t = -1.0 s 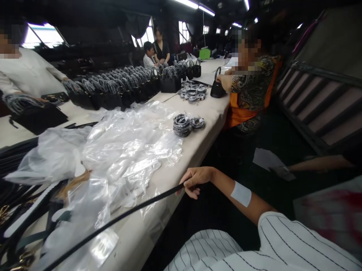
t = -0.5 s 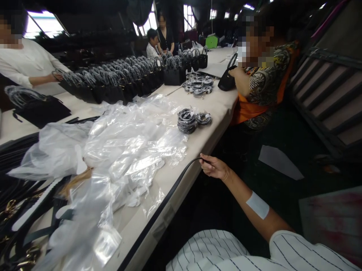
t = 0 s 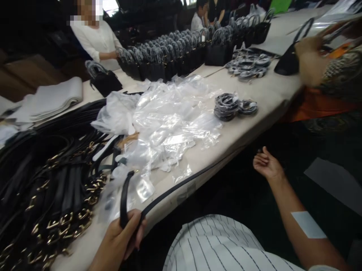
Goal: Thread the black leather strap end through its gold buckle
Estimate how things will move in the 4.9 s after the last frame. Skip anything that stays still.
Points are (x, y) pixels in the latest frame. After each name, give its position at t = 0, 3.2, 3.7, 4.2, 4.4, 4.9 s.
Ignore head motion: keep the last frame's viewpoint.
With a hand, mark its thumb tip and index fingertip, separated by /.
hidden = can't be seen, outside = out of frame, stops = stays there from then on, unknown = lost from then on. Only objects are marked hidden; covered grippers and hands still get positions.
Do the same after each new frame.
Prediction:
long black leather strap: (184, 181) (134, 220) (145, 183) (175, 190) (172, 190) (183, 147)
short black strap with gold buckle: (124, 199) outside (140, 200) (167, 201) (167, 198) (164, 196)
left hand: (144, 213)/(143, 232) (28, 221)/(54, 209) (165, 208)/(173, 204) unknown

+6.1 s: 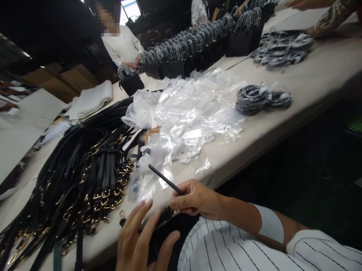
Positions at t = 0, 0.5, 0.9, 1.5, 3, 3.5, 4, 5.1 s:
long black leather strap: (170, 183) (179, 179) (178, 184) (180, 205) (179, 204) (182, 205) (187, 190) (211, 195)
short black strap with gold buckle: (161, 216) (154, 220) (170, 210) (157, 202) (168, 204) (164, 205) hidden (195, 210)
right hand: (173, 207)/(175, 207) (178, 196)/(179, 204) (175, 201)/(181, 206) (189, 202)/(195, 217) (179, 198)/(178, 206) (183, 194)/(179, 199) (180, 205)/(179, 199) (199, 200)/(199, 203)

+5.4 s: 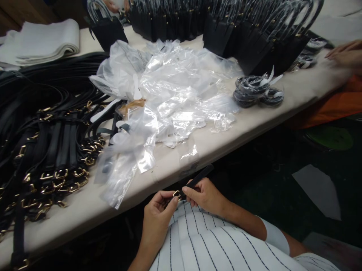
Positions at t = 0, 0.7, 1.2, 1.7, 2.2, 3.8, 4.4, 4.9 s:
long black leather strap: (195, 180) (198, 183) (198, 193) (204, 198) (210, 196) (197, 234) (198, 241) (196, 242)
short black strap with gold buckle: (176, 195) (176, 196) (175, 192) (178, 185) (184, 192) (180, 215) (183, 214) (183, 215)
left hand: (180, 196)/(176, 195) (179, 197)/(176, 196) (178, 194)/(174, 193) (179, 190)/(176, 187) (184, 195)/(183, 192) (179, 212)/(182, 211) (185, 210)/(183, 217) (185, 216)/(184, 218)
right hand: (182, 188)/(186, 199) (186, 191)/(185, 200) (185, 195)/(180, 195) (189, 197)/(181, 194) (195, 200)/(191, 204) (186, 219)/(185, 222) (192, 224)/(192, 226) (193, 224)/(194, 228)

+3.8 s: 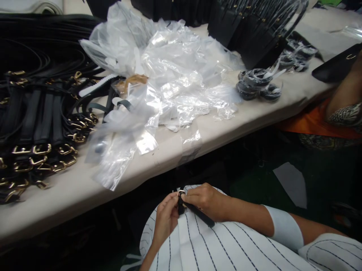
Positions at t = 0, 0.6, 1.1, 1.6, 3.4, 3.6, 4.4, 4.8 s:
long black leather strap: (199, 214) (198, 221) (196, 222) (185, 223) (191, 198) (191, 198) (191, 201) (192, 202)
short black strap with gold buckle: (181, 196) (183, 197) (184, 198) (181, 188) (183, 206) (183, 207) (184, 209) (184, 211)
right hand: (188, 200)/(186, 204) (193, 205)/(192, 208) (193, 206)/(194, 210) (186, 197)/(184, 200) (188, 208)/(189, 200) (188, 209)/(189, 200) (188, 213)/(188, 204) (191, 215)/(188, 206)

